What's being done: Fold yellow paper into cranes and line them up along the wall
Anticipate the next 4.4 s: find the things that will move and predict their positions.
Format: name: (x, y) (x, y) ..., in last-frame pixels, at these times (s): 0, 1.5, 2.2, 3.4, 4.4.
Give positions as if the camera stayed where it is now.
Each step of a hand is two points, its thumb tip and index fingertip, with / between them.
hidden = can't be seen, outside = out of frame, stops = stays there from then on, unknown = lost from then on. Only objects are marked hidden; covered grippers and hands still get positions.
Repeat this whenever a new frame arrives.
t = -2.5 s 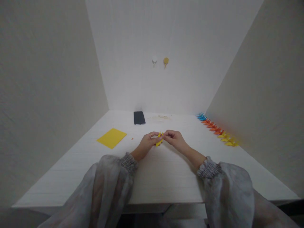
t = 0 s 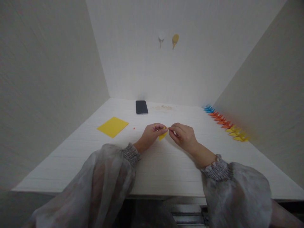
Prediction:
yellow paper crane: (163, 134) (161, 138) (161, 139) (160, 142) (162, 138)
left hand: (168, 130)/(167, 130) (168, 134)/(168, 134) (168, 134)/(168, 135) (168, 136)/(168, 137) (169, 133)/(167, 135)
right hand: (171, 132)/(168, 131) (169, 132)/(170, 136) (170, 133)/(171, 136) (171, 137)/(171, 138) (170, 134)/(170, 133)

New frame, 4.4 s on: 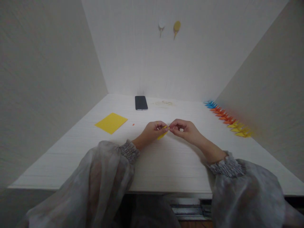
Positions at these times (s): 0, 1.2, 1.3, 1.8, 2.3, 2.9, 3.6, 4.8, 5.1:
right hand: (170, 130)/(170, 129) (172, 128)/(171, 129) (172, 128)/(171, 129) (172, 128)/(170, 128) (171, 128)/(170, 128) (172, 126)/(171, 128) (172, 127)/(169, 126) (170, 125)/(171, 128) (171, 124)/(171, 126)

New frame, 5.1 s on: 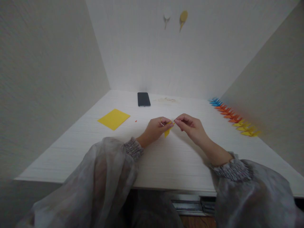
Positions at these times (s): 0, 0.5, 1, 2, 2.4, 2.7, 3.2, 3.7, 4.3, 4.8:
yellow paper crane: (168, 130) (169, 131) (173, 129) (261, 141) (260, 140) (258, 139) (258, 138) (258, 138) (295, 145) (295, 145)
left hand: (174, 124)/(173, 126) (174, 125)/(173, 127) (175, 127)/(175, 125) (174, 132)/(172, 129) (174, 132)/(173, 130) (174, 133)/(173, 130) (174, 133)/(173, 131) (174, 133)/(173, 131) (166, 123)/(165, 119) (136, 118)/(130, 112)
right hand: (176, 121)/(176, 123) (177, 122)/(176, 125) (175, 123)/(176, 125) (266, 140)/(262, 142) (266, 141)/(263, 142) (262, 140)/(260, 141) (261, 140)/(260, 140) (262, 140)/(261, 141) (196, 108)/(195, 115) (157, 116)/(158, 121)

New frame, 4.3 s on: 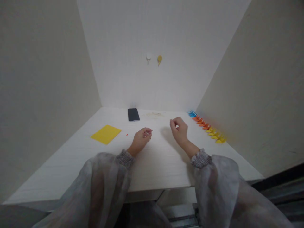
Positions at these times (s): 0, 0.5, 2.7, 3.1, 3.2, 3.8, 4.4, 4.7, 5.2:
yellow square paper sheet: (106, 134) (110, 134) (145, 144) (144, 138) (143, 136) (146, 138) (146, 136) (147, 138) (145, 137)
left hand: (151, 135)/(151, 131) (126, 133)/(121, 127) (138, 149)/(140, 152) (135, 140)/(140, 142) (134, 138)/(140, 139) (138, 131)/(139, 131) (143, 134)/(144, 130) (139, 132)/(140, 131) (142, 137)/(140, 131)
right hand: (172, 121)/(172, 126) (144, 129)/(145, 133) (131, 118)/(135, 118) (137, 114)/(138, 114) (140, 114)/(139, 116) (150, 133)/(152, 131) (148, 135)/(144, 134) (151, 135)/(147, 132) (151, 139)/(146, 132)

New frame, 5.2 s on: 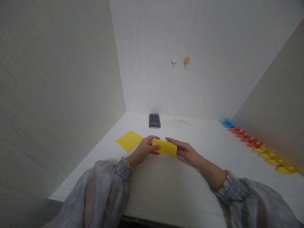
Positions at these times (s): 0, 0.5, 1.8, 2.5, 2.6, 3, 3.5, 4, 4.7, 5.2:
yellow square paper sheet: (165, 148) (167, 149) (169, 155) stops
left hand: (162, 147)/(160, 139) (164, 147)/(160, 136) (166, 146)/(162, 146) stops
right hand: (173, 152)/(167, 141) (166, 147)/(166, 148) (168, 142)/(168, 147) (168, 142)/(169, 148) (168, 142)/(169, 148) (168, 142)/(169, 148) (168, 142)/(169, 148) (168, 142)/(169, 147) (170, 140)/(169, 147) (171, 140)/(169, 146)

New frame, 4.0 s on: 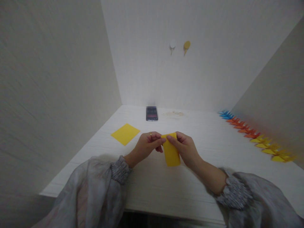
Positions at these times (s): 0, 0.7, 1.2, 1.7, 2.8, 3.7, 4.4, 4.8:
yellow square paper sheet: (171, 149) (172, 151) (172, 152) (173, 151) (169, 148) (166, 146) (164, 137) (170, 137)
left hand: (166, 139)/(163, 141) (163, 136)/(163, 140) (164, 137)/(163, 141) (166, 141)/(163, 141) (162, 136)/(160, 138) (160, 133)/(159, 134) (157, 128)/(154, 129) (167, 143)/(164, 139)
right hand: (169, 136)/(170, 142) (171, 135)/(170, 142) (172, 134)/(170, 141) (173, 134)/(171, 141) (168, 136)/(166, 143) (167, 138)/(166, 146) (170, 136)/(170, 138) (176, 130)/(174, 130)

